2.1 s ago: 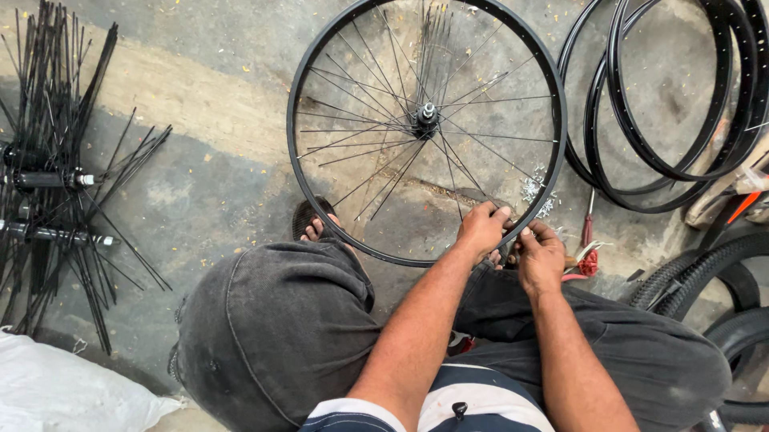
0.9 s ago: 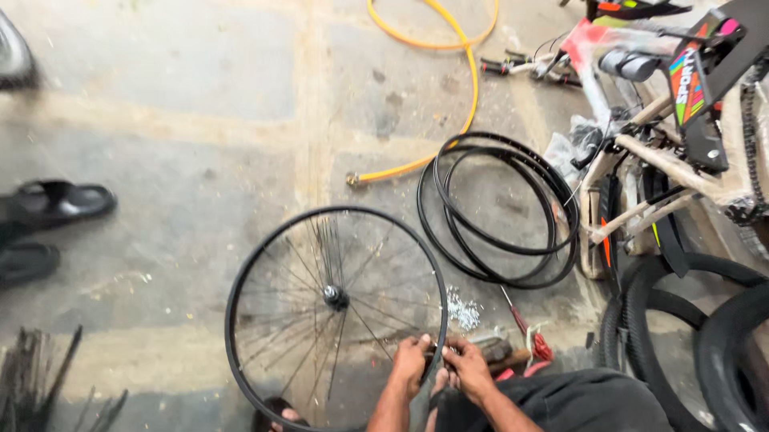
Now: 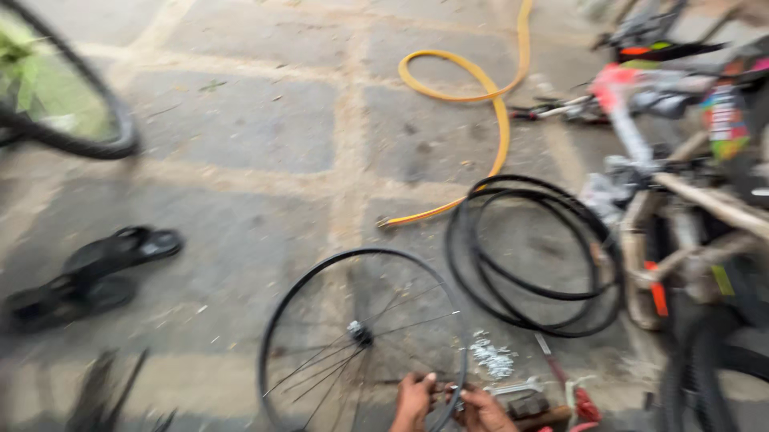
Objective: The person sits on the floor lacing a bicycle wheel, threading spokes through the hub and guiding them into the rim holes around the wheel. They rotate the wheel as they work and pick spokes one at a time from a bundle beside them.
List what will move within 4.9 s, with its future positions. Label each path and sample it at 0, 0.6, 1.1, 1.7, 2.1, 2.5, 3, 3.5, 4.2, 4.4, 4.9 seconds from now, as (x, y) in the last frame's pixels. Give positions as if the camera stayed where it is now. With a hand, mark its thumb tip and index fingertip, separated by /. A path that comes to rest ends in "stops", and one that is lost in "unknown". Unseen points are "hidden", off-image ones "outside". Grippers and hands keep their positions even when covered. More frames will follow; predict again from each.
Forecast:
partly laced black bicycle wheel: (362, 346) (376, 348) (386, 348) (385, 346) (385, 347) (384, 347) (382, 350) (384, 348) (382, 354) stops
left hand: (434, 372)/(433, 375) (290, 310)/(290, 321) (269, 338)/(260, 338) (268, 342)/(260, 339) (268, 341)/(261, 336) (267, 343)/(261, 339) (262, 380)/(253, 386) (261, 382)/(258, 385) (266, 331)/(267, 326) (265, 328)/(270, 320) (274, 331)/(272, 320)
right hand: (457, 385)/(444, 379) (471, 391)/(459, 386) (487, 393)/(470, 392) (490, 398)/(474, 395) (490, 396)/(475, 394) (489, 395)/(473, 393) (488, 398)/(472, 398) (490, 401)/(474, 400) (485, 391)/(469, 390) stops

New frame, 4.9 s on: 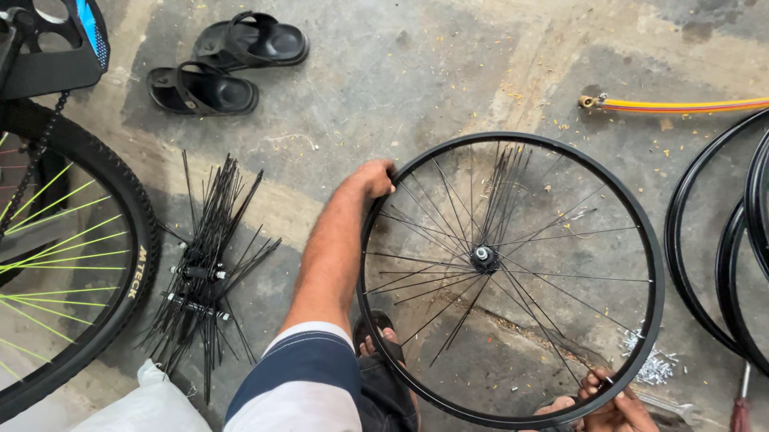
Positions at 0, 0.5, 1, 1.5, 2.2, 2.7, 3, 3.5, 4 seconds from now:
left hand: (396, 190)/(397, 175) (388, 185)/(394, 175) (415, 162)/(424, 156) (457, 143)/(467, 134) (455, 142)/(462, 137) (454, 143)/(464, 134) (452, 145)/(461, 135) (498, 138)/(506, 137) (529, 144)/(547, 143)
right hand: (623, 388)/(599, 368) (622, 384)/(598, 364) (621, 381)/(596, 359) (614, 382)/(592, 360) (611, 384)/(590, 363) (608, 386)/(588, 365) (610, 386)/(588, 367) stops

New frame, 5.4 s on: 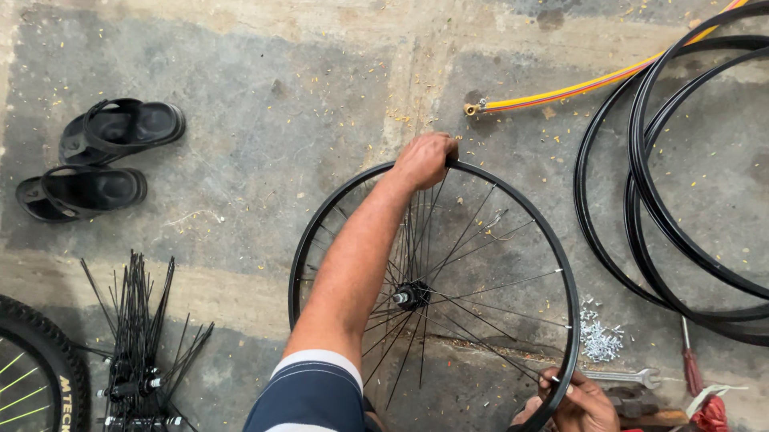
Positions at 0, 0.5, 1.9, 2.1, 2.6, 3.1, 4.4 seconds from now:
partly laced black bicycle wheel: (431, 302) (429, 303) (427, 286) (427, 288) (427, 289) (432, 283) (444, 274)
left hand: (440, 161)/(450, 158) (505, 215)/(513, 201) (538, 369)/(556, 366) (542, 368)/(555, 366) (537, 368)/(558, 365) (541, 362)/(558, 355) (555, 348)/(544, 312)
right hand: (569, 386)/(550, 369) (567, 372)/(547, 359) (573, 367)/(579, 359) (572, 367)/(579, 359) (572, 369)/(577, 362) (575, 364)/(579, 352) (582, 333)/(562, 334)

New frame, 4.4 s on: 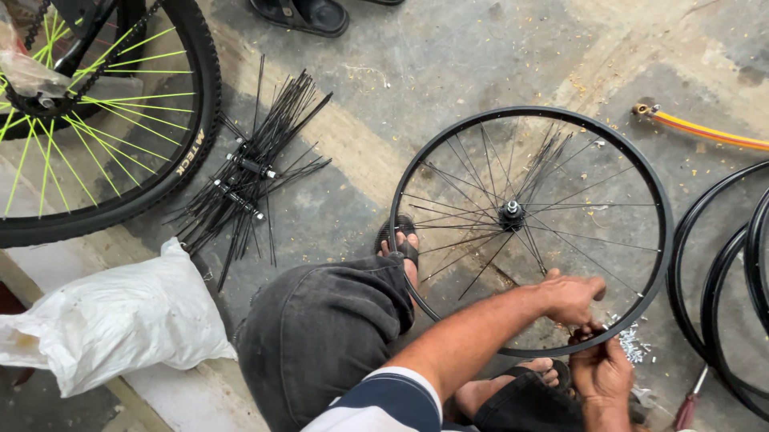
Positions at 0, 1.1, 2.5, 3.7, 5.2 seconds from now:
partly laced black bicycle wheel: (527, 229) (530, 241) (522, 244) (514, 247) (510, 226)
left hand: (598, 321)/(601, 294) (437, 137)/(445, 130) (478, 124)/(486, 116) (492, 126)/(501, 115) (577, 321)/(597, 324)
right hand: (616, 331)/(599, 324) (614, 341)/(592, 336) (615, 348)/(585, 339) (600, 352)/(581, 343) (595, 335)/(606, 327)

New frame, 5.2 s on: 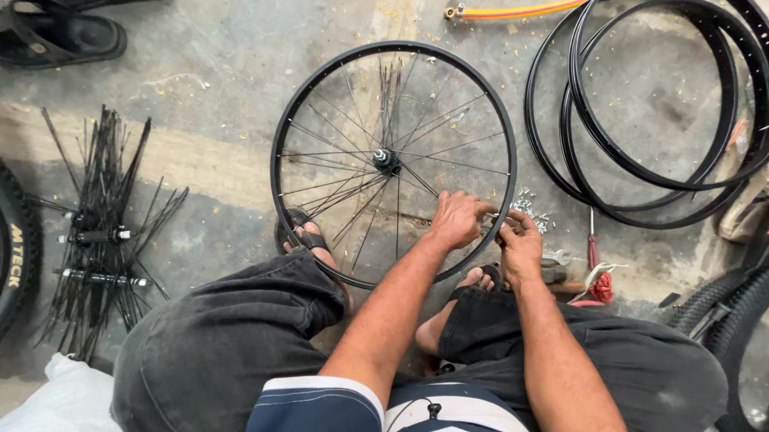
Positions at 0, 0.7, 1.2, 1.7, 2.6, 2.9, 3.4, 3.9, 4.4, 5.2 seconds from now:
left hand: (480, 219)/(496, 213) (478, 228)/(495, 215) (480, 226)/(493, 215) (480, 226)/(493, 216) (492, 222)/(489, 223) (493, 222)/(487, 225) (492, 225)/(489, 222) (493, 230)/(487, 225) (491, 229)/(489, 224) (461, 188)/(444, 182)
right hand: (500, 222)/(506, 211) (500, 222)/(503, 217) (499, 222)/(503, 218) (500, 222)/(503, 218) (504, 233)/(508, 226) (507, 234)/(505, 226) (502, 232)/(498, 231) (496, 237)/(490, 231) (497, 234)/(491, 230) (489, 229)/(481, 223)

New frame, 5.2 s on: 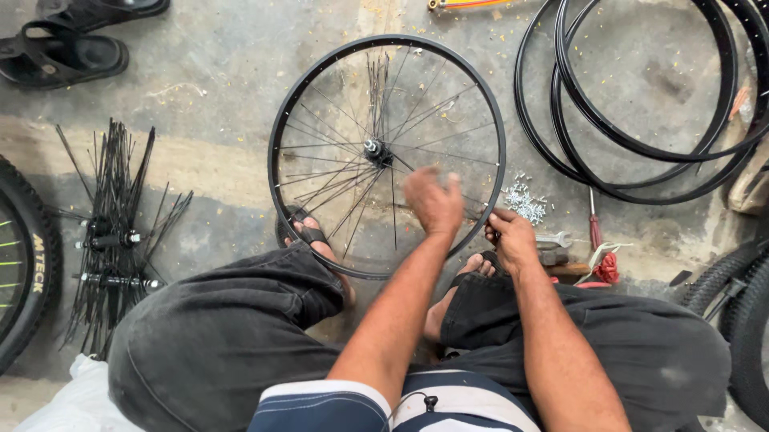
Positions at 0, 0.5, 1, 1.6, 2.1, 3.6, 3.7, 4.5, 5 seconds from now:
partly laced black bicycle wheel: (386, 156) (387, 153) (397, 154) (411, 154) (403, 151) (396, 151) (396, 150) (388, 156) (388, 157)
left hand: (454, 173)/(438, 169) (463, 214)/(462, 215) (487, 208)/(485, 205) (503, 216)/(497, 212) (496, 213)/(492, 209) (480, 207)/(460, 194) (481, 209)/(462, 196) (475, 212)/(458, 201) (475, 218)/(460, 204)
right hand: (488, 214)/(480, 208) (495, 205)/(491, 200) (524, 234)/(523, 226) (521, 234)/(523, 229) (512, 231)/(516, 227) (489, 220)/(488, 210) (490, 219)/(488, 211) (509, 201)/(484, 220) (510, 201)/(484, 222)

